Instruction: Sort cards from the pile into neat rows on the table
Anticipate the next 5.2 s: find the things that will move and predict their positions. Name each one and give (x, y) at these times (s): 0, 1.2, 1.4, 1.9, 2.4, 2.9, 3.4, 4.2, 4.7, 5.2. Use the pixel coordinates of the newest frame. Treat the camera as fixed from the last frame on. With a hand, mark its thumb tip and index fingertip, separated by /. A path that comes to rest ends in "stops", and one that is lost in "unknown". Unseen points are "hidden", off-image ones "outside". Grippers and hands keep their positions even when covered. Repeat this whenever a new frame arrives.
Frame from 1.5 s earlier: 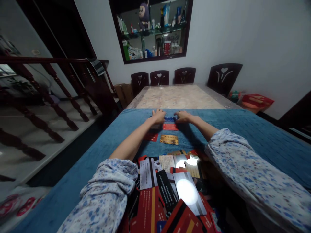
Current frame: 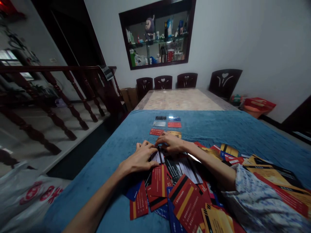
white card with black stripe: (158, 157) (154, 143) (154, 142) (152, 141) (153, 140) (153, 138) (155, 130) (160, 122) stops
left hand: (159, 164)/(159, 156) (147, 146)/(151, 147) (144, 145)/(150, 143) (144, 144)/(148, 141) (145, 143)/(149, 137) (147, 145)/(150, 134) (148, 135)/(152, 126) (154, 126)/(157, 121) (154, 126)/(157, 124) (154, 127)/(156, 125)
right hand: (163, 147)/(155, 149) (159, 142)/(158, 143) (160, 141)/(159, 144) (161, 142)/(155, 137) (161, 144)/(155, 136) (161, 142)/(155, 133) (162, 136)/(158, 127) (165, 126)/(164, 123) (166, 126)/(165, 124) (165, 127)/(164, 125)

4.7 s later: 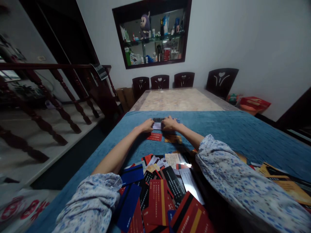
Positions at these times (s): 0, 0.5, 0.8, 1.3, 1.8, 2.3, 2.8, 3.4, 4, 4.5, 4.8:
blue card with black stripe: (132, 175) (132, 175) (132, 175) (132, 175) (132, 175) (132, 175) (133, 176) (131, 173) (133, 161) (135, 156) (136, 156)
left hand: (152, 130)/(154, 127) (151, 130)/(153, 128) (151, 130)/(153, 129) (149, 128)/(152, 124) (138, 134)/(142, 131) (133, 158)/(137, 154) (129, 181)/(130, 171) (130, 182)/(132, 169) (128, 163)/(130, 164) (128, 158)/(130, 159) (129, 159)/(132, 160)
right hand: (164, 129)/(162, 127) (163, 130)/(162, 128) (164, 130)/(162, 128) (163, 130)/(161, 125) (155, 132)/(152, 131) (143, 162)/(140, 159) (140, 180)/(136, 170) (142, 174)/(139, 166) (141, 157)/(145, 162) (147, 157)/(147, 160) (146, 155)/(146, 158)

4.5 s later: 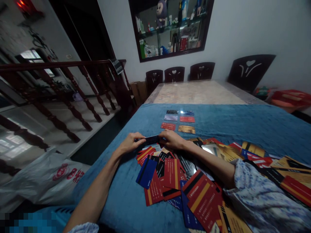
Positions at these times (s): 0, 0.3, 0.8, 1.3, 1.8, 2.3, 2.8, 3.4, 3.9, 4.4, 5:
blue card with black stripe: (152, 139) (152, 139) (154, 134) (153, 135) (152, 137) (153, 136) (153, 134) (156, 130) (164, 126) (177, 117) (186, 110)
left hand: (145, 141)/(147, 142) (146, 141)/(149, 143) (149, 138)/(151, 137) (150, 136)/(151, 135) (145, 139)/(147, 137) (146, 138)/(148, 132) (147, 140)/(150, 132) (151, 137)/(153, 127) (158, 132)/(162, 123) (171, 122)/(174, 115) (180, 114)/(182, 111)
right hand: (161, 142)/(161, 144) (160, 140)/(160, 143) (158, 130)/(155, 130) (157, 134)/(153, 132) (161, 134)/(157, 134) (163, 135)/(157, 132) (163, 138)/(157, 130) (165, 135)/(160, 126) (171, 132)/(169, 124) (183, 122)/(183, 116) (190, 115)/(190, 110)

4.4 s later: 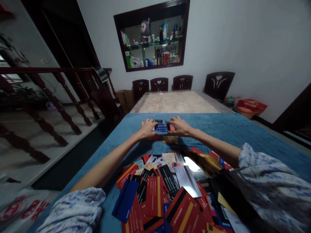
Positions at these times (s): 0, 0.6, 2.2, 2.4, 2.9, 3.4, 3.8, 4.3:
blue card with black stripe: (161, 128) (170, 120) (171, 122) stops
left hand: (156, 133)/(159, 126) (165, 125)/(166, 121) (166, 125)/(168, 122) (166, 124)/(168, 121) (163, 128)/(166, 126) (157, 138)/(162, 134) (154, 150)/(159, 146) (158, 189)/(161, 162)
right hand: (168, 133)/(167, 127) (174, 125)/(174, 120) (177, 125)/(175, 122) (176, 125)/(174, 120) (174, 125)/(172, 120) (170, 133)/(167, 130) (166, 144)/(163, 144) (161, 155)/(158, 155)

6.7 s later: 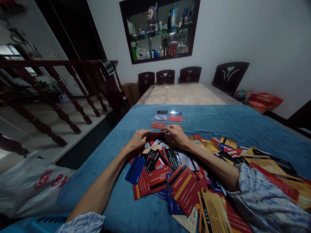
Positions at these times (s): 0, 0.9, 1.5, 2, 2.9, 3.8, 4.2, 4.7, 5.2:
red card with gold stripe: (156, 135) (156, 134) (156, 128) (158, 116) (157, 121) (157, 123) (157, 123) (156, 124) (156, 126)
left hand: (146, 137)/(154, 134) (149, 134)/(152, 132) (151, 129)/(154, 126) (153, 121)/(156, 112) (152, 127)/(156, 120) (152, 128)/(156, 124) (153, 129)/(156, 125) (153, 129)/(155, 125) (147, 130)/(149, 128)
right hand: (166, 134)/(160, 131) (164, 137)/(160, 132) (165, 131)/(161, 124) (166, 121)/(163, 112) (162, 126)/(163, 122) (161, 129)/(163, 127) (162, 129)/(163, 127) (162, 129)/(164, 126) (162, 127)/(162, 124)

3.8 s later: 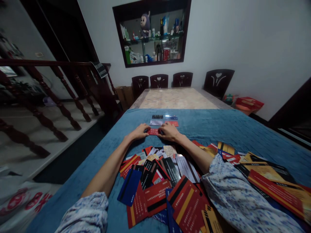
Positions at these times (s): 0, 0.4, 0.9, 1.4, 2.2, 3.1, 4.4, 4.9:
red card with gold stripe: (129, 165) (129, 165) (129, 165) (129, 165) (129, 165) (133, 157) (134, 145) (136, 141)
left hand: (147, 135)/(151, 130) (148, 135)/(152, 131) (148, 135)/(151, 131) (142, 137)/(145, 134) (133, 158)/(133, 150) (132, 150)/(132, 150) (129, 144)/(131, 146) (129, 144)/(133, 143)
right hand: (157, 135)/(159, 133) (158, 135)/(159, 133) (158, 135)/(160, 132) (158, 133)/(158, 130) (144, 142)/(142, 142) (142, 155)/(135, 152) (142, 142)/(140, 144) (139, 137)/(136, 137)

